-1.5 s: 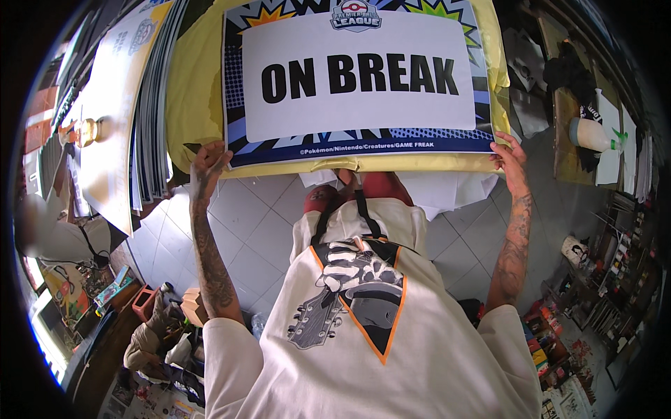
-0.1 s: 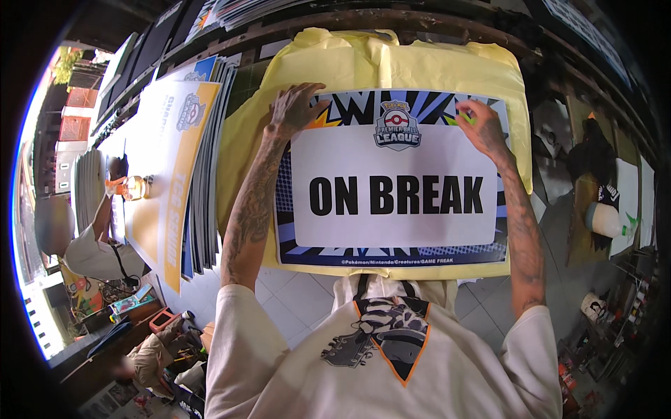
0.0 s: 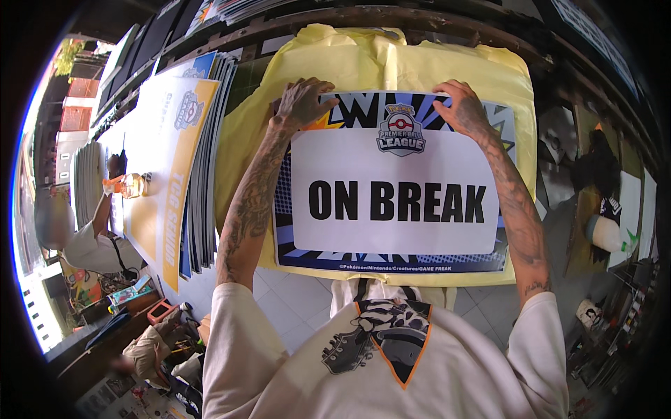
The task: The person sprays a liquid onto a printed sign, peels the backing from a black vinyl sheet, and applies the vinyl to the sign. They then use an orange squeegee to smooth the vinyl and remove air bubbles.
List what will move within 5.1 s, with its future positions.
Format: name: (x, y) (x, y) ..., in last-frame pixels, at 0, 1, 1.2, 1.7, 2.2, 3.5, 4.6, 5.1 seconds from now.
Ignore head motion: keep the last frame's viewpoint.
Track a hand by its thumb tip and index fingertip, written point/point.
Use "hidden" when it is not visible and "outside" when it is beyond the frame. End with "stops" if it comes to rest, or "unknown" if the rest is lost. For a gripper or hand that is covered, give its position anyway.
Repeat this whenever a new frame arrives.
left hand: (337, 102)/(330, 90) (337, 98)/(333, 95) (336, 99)/(334, 96) (337, 99)/(335, 95) (300, 103)/(293, 86) (282, 117)/(273, 114) (274, 159)/(272, 159) (283, 128)/(276, 134)
right hand: (438, 104)/(438, 93) (399, 95)/(401, 96) (400, 96)/(401, 97) (400, 99)/(402, 97) (507, 112)/(504, 101) (513, 127)/(519, 123) (516, 155)/(518, 152) (502, 139)/(507, 132)

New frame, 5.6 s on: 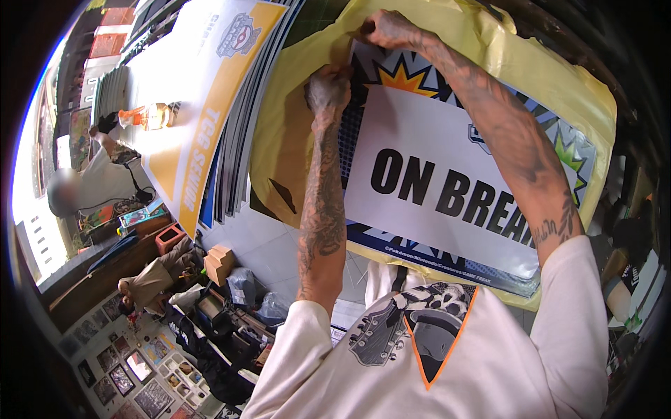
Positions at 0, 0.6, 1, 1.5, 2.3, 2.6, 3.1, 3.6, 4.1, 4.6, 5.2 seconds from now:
ON BREAK printed sign sheet: (461, 180) (463, 184) (463, 185) (460, 178) (456, 180) (454, 179) (452, 177) (457, 178) (458, 177) (458, 185) (476, 195)
left hand: (352, 70)/(347, 72) (352, 76)/(350, 71) (355, 75)/(352, 71) (343, 115)/(336, 111) (332, 198)/(326, 197) (332, 198)/(326, 198) (333, 210)/(318, 203) (328, 226)/(320, 222) (326, 225)/(317, 221) (336, 234)/(331, 226) (410, 259)/(414, 252)
right hand: (371, 38)/(370, 35) (364, 41)/(376, 35) (364, 40)/(375, 39) (361, 60)/(356, 56) (352, 134)/(348, 135) (341, 173)/(342, 173) (339, 181)/(332, 182) (333, 209)/(328, 208) (330, 212)/(329, 212) (365, 238)/(364, 235) (460, 281)/(463, 274)

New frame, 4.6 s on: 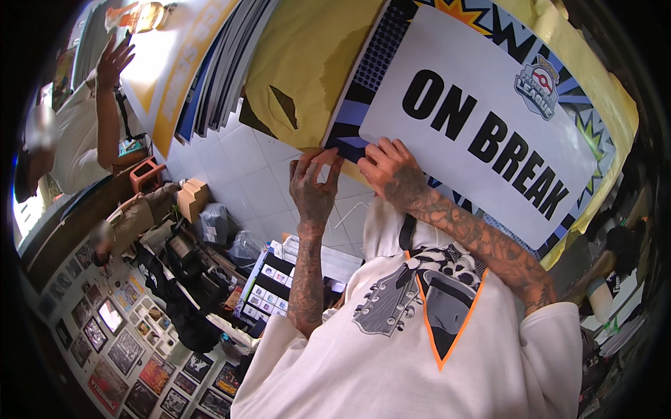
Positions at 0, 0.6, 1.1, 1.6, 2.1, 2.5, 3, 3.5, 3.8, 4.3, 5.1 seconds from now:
ON BREAK printed sign sheet: (493, 131) (502, 141) (508, 145) (497, 141) (491, 137) (487, 132) (496, 137) stops
orange squeegee: hidden hidden hidden hidden hidden hidden hidden (642, 222) (642, 222) (631, 225) (612, 204)
black cloth: (623, 246) (623, 246) (623, 246) (623, 246) (623, 246) (623, 246) (623, 246) (623, 246) (627, 243) (608, 233) (629, 246)
left hand: (339, 162)/(335, 150) (421, 203)/(427, 196) (473, 232)/(482, 227) (473, 228)/(479, 221) (485, 240)/(494, 233) (492, 229)/(503, 223) (524, 222)/(540, 225) (528, 205)/(543, 199) (484, 186)/(504, 176) (415, 190)/(412, 171) (469, 177)/(475, 154)
right hand: (372, 170)/(372, 167) (467, 239)/(473, 231) (501, 250)/(507, 244) (504, 258)/(510, 252) (493, 258)/(503, 250) (509, 243)/(519, 239) (524, 237)/(533, 235) (608, 269)/(609, 269) (626, 220)/(638, 229) (625, 227)/(634, 225) (618, 210)/(617, 201)

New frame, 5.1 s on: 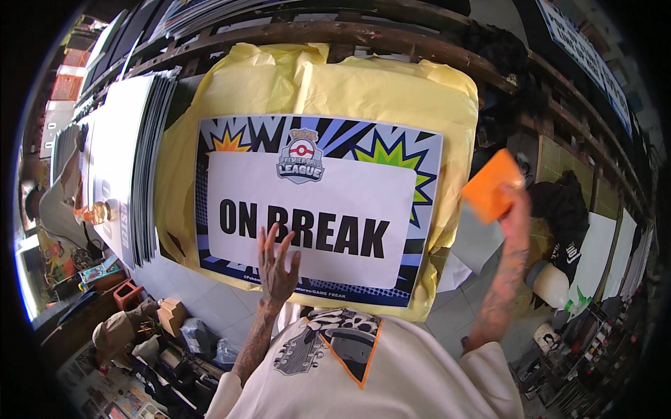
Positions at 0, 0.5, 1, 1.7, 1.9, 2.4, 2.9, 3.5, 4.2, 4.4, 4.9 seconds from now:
orange squeegee: (493, 186) (367, 176) (328, 119) (289, 163) (285, 160) (318, 160) (409, 168) (446, 179) (223, 280) (221, 276) (209, 221)
left hand: (297, 254)/(292, 235) (234, 275)/(224, 267) (222, 296)/(228, 289) (262, 133)/(262, 118) (262, 126)/(261, 114) (259, 125)/(259, 113) (258, 124)/(260, 113) (253, 127)/(252, 114) (216, 269)/(205, 256) (215, 268)/(198, 253) (219, 274)/(200, 253)
right hand: (505, 186)/(504, 176) (367, 171)/(366, 152) (319, 114)/(326, 113) (290, 163)/(295, 151) (289, 161)/(290, 147) (319, 157)/(321, 142) (407, 160)/(411, 152) (448, 167)/(453, 152) (231, 295)/(225, 281) (228, 288)/(221, 274) (220, 230)/(212, 212)

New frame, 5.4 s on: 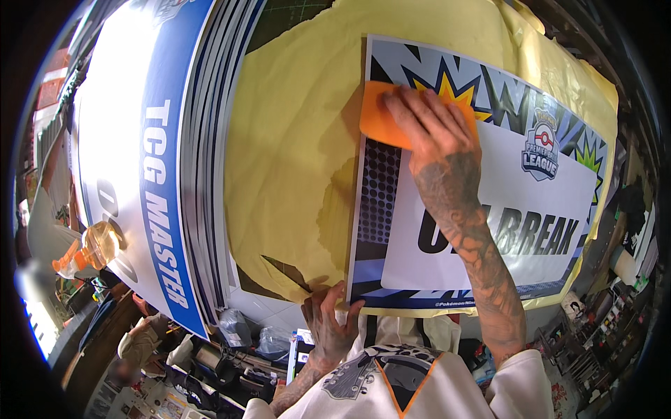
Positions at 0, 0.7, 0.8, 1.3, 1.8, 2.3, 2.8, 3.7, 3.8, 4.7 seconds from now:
orange squeegee: (417, 119) (419, 61) (431, 145) (433, 237) (386, 282) (429, 286) (387, 315) (441, 102) (442, 77) (432, 296)
left hand: (358, 303)/(337, 286) (358, 305)/(337, 286) (359, 303)/(335, 285) (354, 237)/(367, 220) (359, 209)/(374, 192) (361, 229)/(370, 204) (340, 254)/(363, 235) (369, 276)/(371, 247) (368, 275)/(371, 247) (388, 264)/(384, 234)
right hand: (415, 126)/(402, 101) (421, 82)/(403, 50) (434, 159)/(408, 120) (441, 249)/(434, 241) (393, 287)/(383, 271) (440, 300)/(426, 286) (378, 329)/(373, 312) (442, 112)/(425, 90) (449, 89)/(425, 58) (429, 305)/(421, 288)

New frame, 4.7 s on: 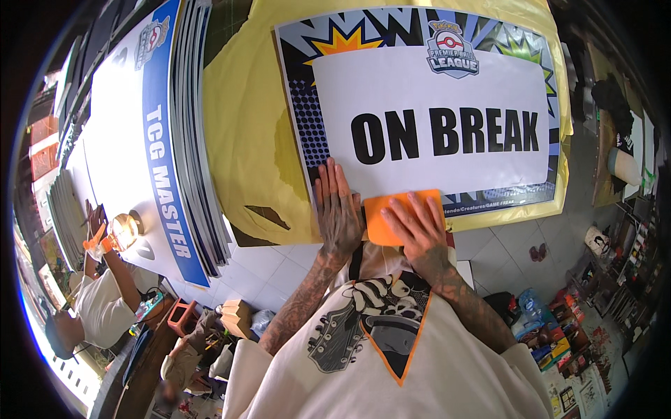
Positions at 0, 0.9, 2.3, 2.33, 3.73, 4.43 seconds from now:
orange squeegee: (404, 217) (396, 24) (430, 84) (430, 75) (468, 167) (457, 28)
right hand: (405, 228)/(389, 210) (404, 33)/(378, 12) (436, 96)/(415, 67) (436, 86)/(415, 56) (469, 177)/(457, 156) (460, 40)/(442, 16)

